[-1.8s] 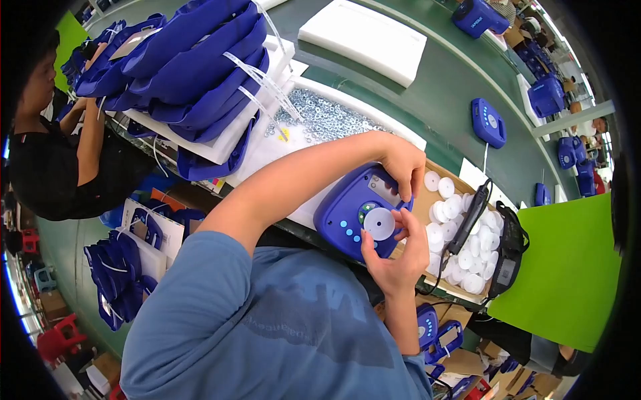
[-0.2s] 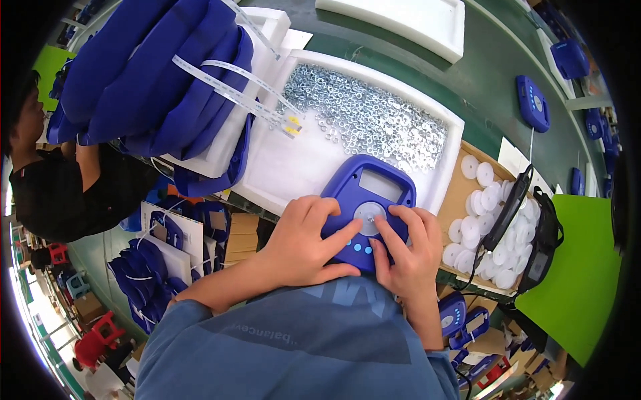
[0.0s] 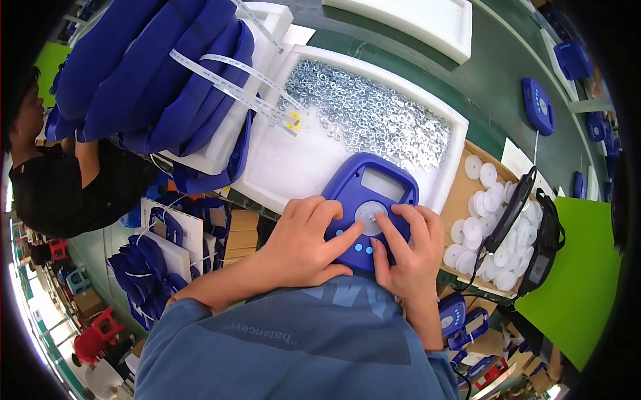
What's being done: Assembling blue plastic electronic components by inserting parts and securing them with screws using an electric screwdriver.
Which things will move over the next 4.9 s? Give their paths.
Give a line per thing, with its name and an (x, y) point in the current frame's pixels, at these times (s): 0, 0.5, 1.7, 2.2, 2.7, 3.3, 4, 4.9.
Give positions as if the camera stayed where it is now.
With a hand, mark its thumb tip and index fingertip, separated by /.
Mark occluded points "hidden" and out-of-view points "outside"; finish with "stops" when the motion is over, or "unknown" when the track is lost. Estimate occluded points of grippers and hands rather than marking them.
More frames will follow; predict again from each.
small metal nut: hidden hidden hidden hidden (374, 86) (367, 219) (369, 218) (374, 218)
black electric screwdriver: (511, 211) (511, 211) (511, 211) (511, 211) (511, 211) (511, 211) (511, 211) (558, 239)
left hand: (345, 272)/(360, 228) (332, 239)/(359, 224) (340, 238)/(365, 221) (341, 236)/(363, 221) (348, 237)/(370, 221) (342, 237)/(366, 221) (341, 237)/(365, 222) (302, 234)/(346, 211)
right hand: (379, 242)/(381, 217) (387, 238)/(388, 213) (389, 226)/(387, 217) (388, 120)/(382, 110) (376, 88)/(374, 85) (385, 217)/(383, 211) (387, 221)/(379, 206) (553, 224)/(548, 220)

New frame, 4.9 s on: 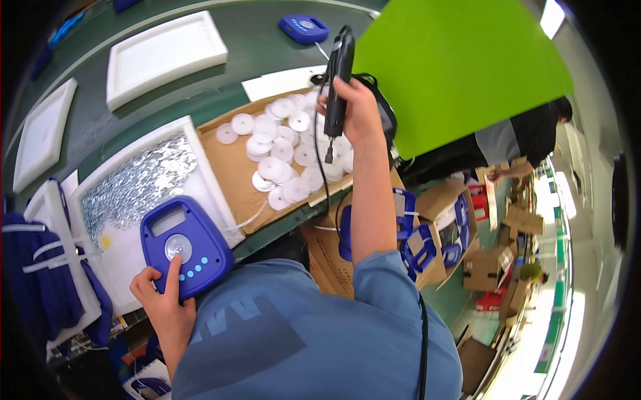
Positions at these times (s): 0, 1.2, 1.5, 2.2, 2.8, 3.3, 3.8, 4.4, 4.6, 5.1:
black electric screwdriver: (339, 85) (138, 240) (139, 242) (142, 252) (296, 94) (307, 106) (293, 122) (282, 124) stops
left hand: (183, 303)/(178, 262) (196, 281)/(189, 254) (198, 280)/(189, 254) (199, 279)/(190, 254) (198, 282)/(192, 254) (189, 291)/(185, 266) (195, 296)/(183, 276) (193, 295)/(184, 276) (199, 295)/(185, 276) (195, 293)/(179, 275)
right hand: (333, 82)/(330, 86) (157, 235)/(144, 201) (159, 237)/(151, 211) (163, 244)/(155, 222) (296, 54)/(265, 31) (300, 119)/(316, 106) (293, 147)/(307, 118) (236, 276)/(217, 256) (238, 275)/(219, 257) (233, 269)/(217, 250)

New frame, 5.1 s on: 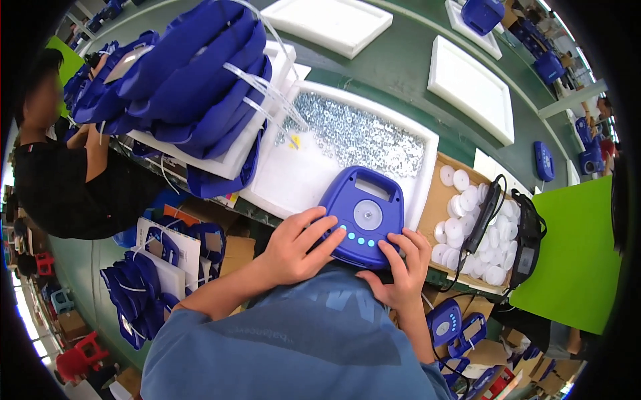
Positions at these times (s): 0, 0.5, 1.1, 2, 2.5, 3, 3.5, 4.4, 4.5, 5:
blue plastic housing with buttons: (365, 215) (412, 184) (435, 223) (448, 243) (454, 241) (452, 244) (497, 193) (496, 35) (483, 39) (433, 33)
white plastic disc: (368, 214) (417, 168) hidden hidden hidden hidden hidden hidden hidden (430, 26)
small metal nut: (368, 214) (421, 168) hidden hidden hidden hidden hidden hidden hidden hidden
left hand: (329, 250)/(342, 229) (372, 194)/(399, 175) (400, 222)/(433, 212) (413, 233)/(446, 235) (421, 240)/(451, 232) (418, 235)/(448, 240) (473, 191)/(502, 169) (464, 26)/(464, 17) (451, 29)/(455, 20) (395, 22)/(409, 17)
right hand: (370, 264)/(381, 243) (441, 216)/(454, 196) (454, 218)/(468, 207) (464, 240)/(473, 236) (470, 244)/(482, 244) (468, 251)/(478, 244) (516, 195)/(523, 190) (397, 246)/(404, 239) (394, 243)/(401, 235) (400, 245)/(406, 237)

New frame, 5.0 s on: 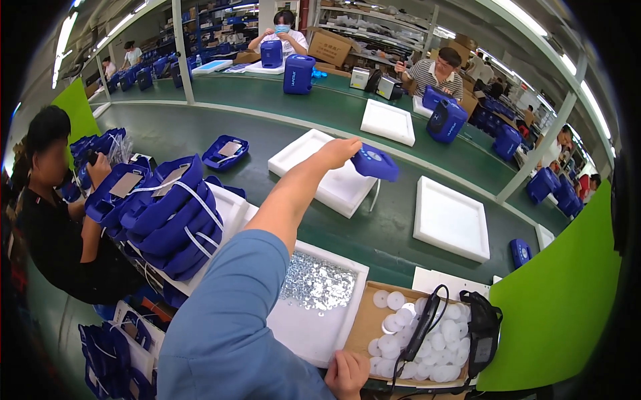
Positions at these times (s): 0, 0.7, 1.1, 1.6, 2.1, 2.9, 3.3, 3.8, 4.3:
blue plastic housing with buttons: (375, 162) (344, 167) (364, 173) (335, 189) stops
white plastic disc: (374, 155) (346, 163) (341, 169) (330, 185) stops
left hand: (343, 156)/(355, 150) (324, 163)/(332, 152) (354, 166)/(351, 157) (389, 154)/(391, 139) (344, 320)/(334, 323) (260, 359)/(255, 358) (166, 263)/(143, 242) (168, 252)/(150, 231) (288, 332)/(288, 319)
right hand: (337, 359)/(339, 352) (346, 361)/(348, 353) (354, 351)/(358, 347) (357, 340)/(359, 333) (351, 342)/(349, 337) (353, 338)/(358, 331) (342, 350)/(346, 344) (333, 359)/(335, 352) (341, 208)/(341, 202)

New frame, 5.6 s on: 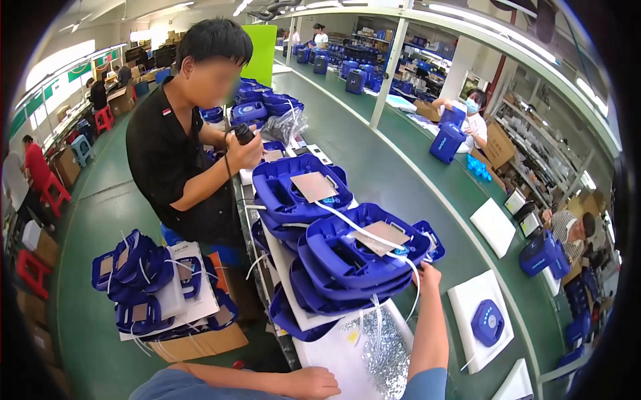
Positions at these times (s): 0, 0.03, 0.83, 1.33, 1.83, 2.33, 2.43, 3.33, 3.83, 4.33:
blue plastic housing with buttons: (429, 242) (428, 240) (433, 239) (471, 266) outside outside outside outside outside outside
left hand: (325, 398)/(331, 392) (325, 398)/(331, 392) (327, 395)/(336, 392) (327, 391)/(336, 389) (387, 390)/(404, 388) outside/(341, 399) outside (447, 384)/(461, 367) (442, 367)/(451, 356) outside
right hand: (422, 258)/(420, 262) (422, 258)/(421, 262) (434, 258)/(432, 264) (474, 289)/(469, 290) outside (427, 372)/(427, 368) (428, 368)/(429, 363) outside outside outside

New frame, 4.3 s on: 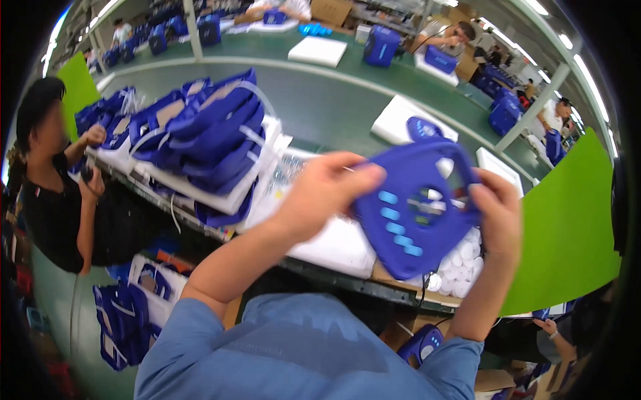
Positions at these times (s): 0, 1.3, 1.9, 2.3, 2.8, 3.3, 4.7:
blue plastic housing with buttons: (419, 205) (341, 247) (340, 240) stops
white plastic disc: hidden (413, 262) (343, 243) (346, 246) (344, 249) stops
left hand: (386, 180)/(387, 180) (315, 257)/(302, 245) (330, 261)/(325, 239) (334, 266)/(334, 245) (335, 277)/(336, 251) (327, 288)/(338, 253) (311, 278)/(335, 253)
right hand: (476, 190)/(469, 173) (415, 270)/(416, 256) (348, 258)/(350, 232) (350, 262)/(351, 244) (354, 264)/(354, 245) (356, 265)/(354, 246) (366, 198)/(365, 197)

